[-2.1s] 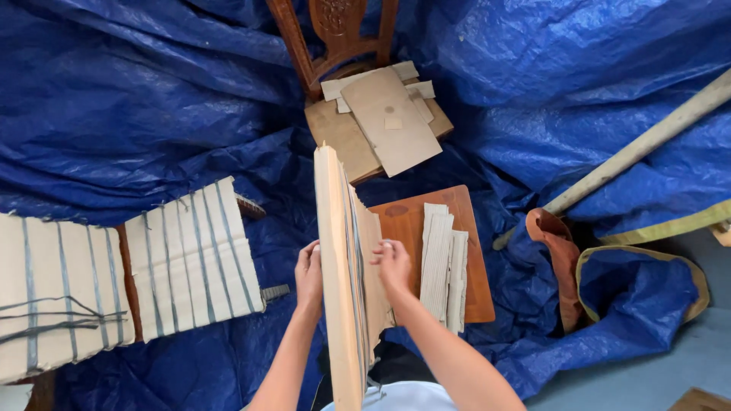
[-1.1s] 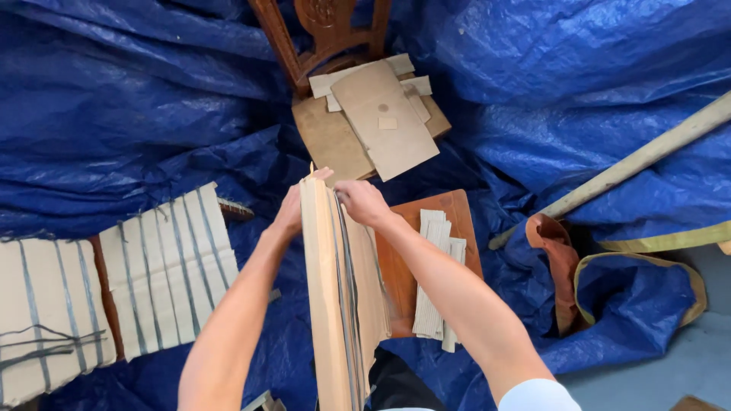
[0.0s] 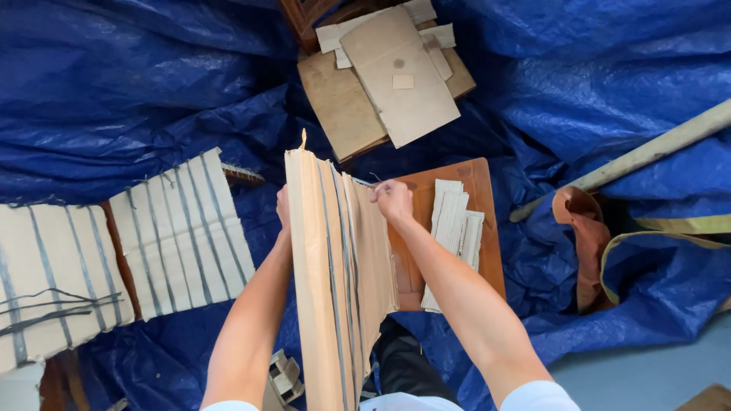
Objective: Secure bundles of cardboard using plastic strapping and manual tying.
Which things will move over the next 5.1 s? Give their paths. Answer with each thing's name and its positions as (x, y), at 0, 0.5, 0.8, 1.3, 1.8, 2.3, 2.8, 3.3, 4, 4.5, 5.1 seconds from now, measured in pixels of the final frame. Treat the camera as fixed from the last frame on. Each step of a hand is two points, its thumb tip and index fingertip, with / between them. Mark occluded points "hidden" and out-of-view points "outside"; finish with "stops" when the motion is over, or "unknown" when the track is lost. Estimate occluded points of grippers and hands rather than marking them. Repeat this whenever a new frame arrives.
grey plastic strap: (359, 182) (367, 212) (370, 224) (346, 260) (348, 277) (349, 291) (349, 292) (349, 293) (348, 285) (350, 286) (354, 289)
left hand: (310, 185)/(308, 191) (321, 246)/(325, 249) (341, 279)/(341, 271) (345, 296)/(348, 292) (347, 314)/(352, 312) (348, 325)/(353, 324) (349, 329)/(353, 327) (349, 330)/(355, 328) (346, 333)/(353, 331) (351, 332)/(355, 326) (358, 337)/(362, 332)
right hand: (382, 189)/(376, 191) (377, 246)/(372, 250) (378, 269)/(375, 270) (371, 303)/(377, 297) (373, 322)/(373, 313) (380, 327)/(386, 323) (365, 333)/(367, 330) (364, 340)/(372, 329) (368, 340)/(364, 330) (360, 340)/(359, 333) (356, 340)/(354, 333)

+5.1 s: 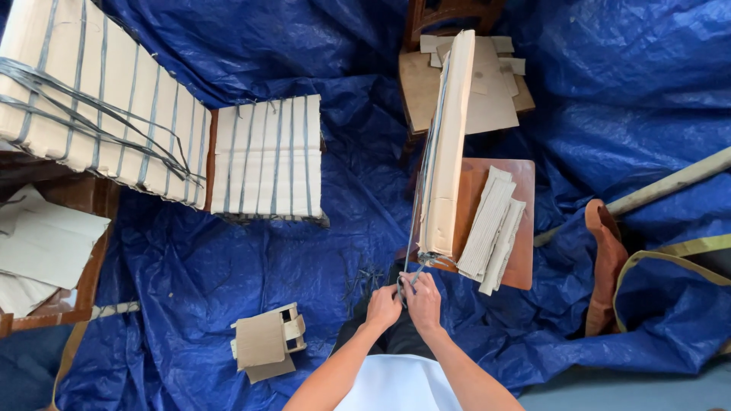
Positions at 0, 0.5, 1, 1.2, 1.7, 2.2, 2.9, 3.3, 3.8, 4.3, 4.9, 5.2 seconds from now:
grey plastic strap: (410, 242) (407, 245) (410, 244) (412, 246) (410, 246) (409, 248) (414, 272) (421, 278) (443, 273) (420, 273) (416, 278) (415, 278)
left hand: (399, 290)/(402, 290) (400, 303)/(402, 304) (390, 273)/(390, 271) (396, 280)/(406, 269) (400, 281)/(404, 271) (410, 271)/(404, 269) (406, 272)/(409, 276) (387, 265)/(389, 263) (387, 241)/(394, 232) (384, 247)/(385, 236) (411, 270)/(406, 270) (413, 273)/(406, 269)
right hand: (405, 281)/(404, 275) (408, 285)/(402, 277) (407, 285)/(402, 276) (410, 288)/(405, 277) (409, 290)/(408, 281) (411, 290)/(410, 281) (415, 283)/(419, 280) (442, 281)/(439, 284) (467, 281)/(488, 281) (435, 272)/(433, 272) stops

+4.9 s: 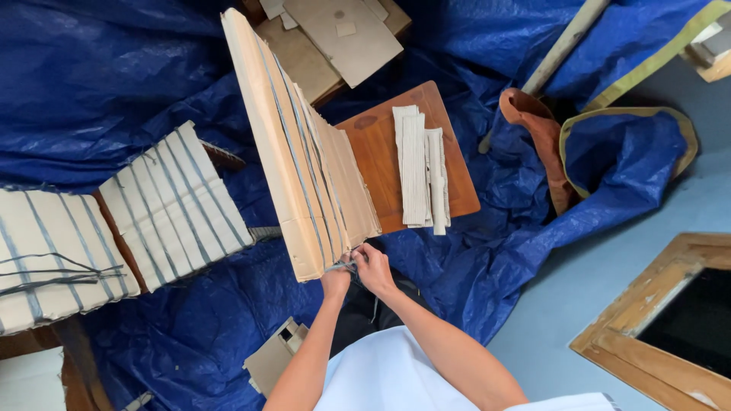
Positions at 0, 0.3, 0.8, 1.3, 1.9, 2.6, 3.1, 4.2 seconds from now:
left hand: (346, 251)/(343, 252) (350, 253)/(344, 251) (345, 254)/(344, 248) (353, 257)/(351, 251) (346, 259)/(335, 251) (343, 265)/(339, 263) (331, 261)/(325, 258) (337, 332)/(339, 331)
right hand: (355, 251)/(356, 253) (356, 252)/(358, 256) (357, 255)/(356, 268) (355, 260)/(356, 265) (354, 255)/(352, 259) (351, 252)/(347, 261) (365, 246)/(363, 252) (317, 330)/(318, 333)

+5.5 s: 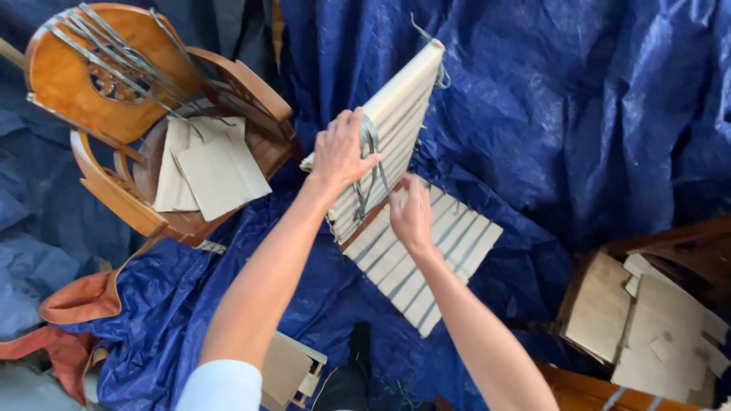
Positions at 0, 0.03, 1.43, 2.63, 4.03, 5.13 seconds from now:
grey plastic strap: hidden hidden (380, 129) (520, 174) (597, 355) outside
left hand: (376, 155)/(357, 106) (378, 156)/(357, 106) (374, 129)/(339, 106) (362, 137)/(336, 109) (361, 138)/(331, 100) outside
right hand: (392, 196)/(400, 181) (389, 187)/(397, 171) (389, 138)/(382, 141) (590, 288)/(561, 282) (639, 393)/(620, 388) outside

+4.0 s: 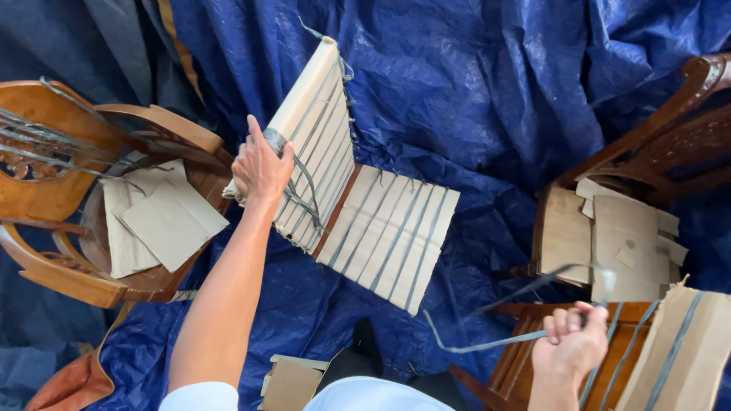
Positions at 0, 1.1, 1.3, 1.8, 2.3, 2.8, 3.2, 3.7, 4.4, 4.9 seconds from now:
grey plastic strap: (560, 285) outside outside (658, 270) (558, 307) (509, 345) (505, 363) (495, 349) outside outside
left hand: (289, 146)/(247, 118) (536, 397)/(525, 386) (582, 398)/(572, 391) (624, 206)/(608, 213) (527, 276)/(518, 273) (504, 354)/(496, 350) (468, 357)/(467, 359) (480, 379)/(472, 382) outside/(439, 409) outside
right hand: (603, 308)/(586, 309) outside outside (701, 342)/(689, 344) (566, 327)/(557, 328) (488, 372)/(478, 372) (495, 388)/(488, 389) outside/(487, 404) outside outside

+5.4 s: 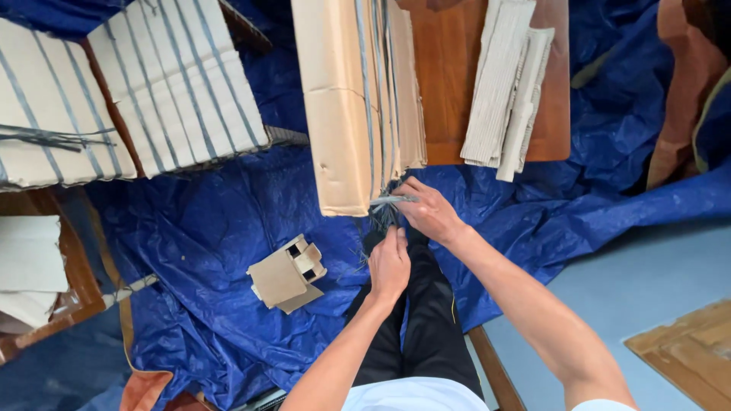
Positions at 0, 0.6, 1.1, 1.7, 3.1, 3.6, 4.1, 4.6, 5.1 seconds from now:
grey plastic strap: (394, 211) (392, 202) (400, 208) (397, 204) (398, 199) (398, 197) (396, 196) (396, 198) (419, 163)
left hand: (401, 232)/(400, 236) (381, 203)/(385, 190) (396, 200)/(389, 194) (392, 195)/(392, 203) (391, 206)/(389, 204) (387, 209)/(385, 206) (384, 207)/(383, 205) (373, 201)/(371, 200) (309, 185)/(302, 171)
right hand: (402, 209)/(394, 203) (400, 214)/(391, 202) (403, 209)/(405, 202) (401, 215)/(402, 206) (398, 199)/(397, 196) (397, 190)/(397, 195) (399, 190)/(397, 196) (409, 192)/(410, 196) (456, 149)/(456, 156)

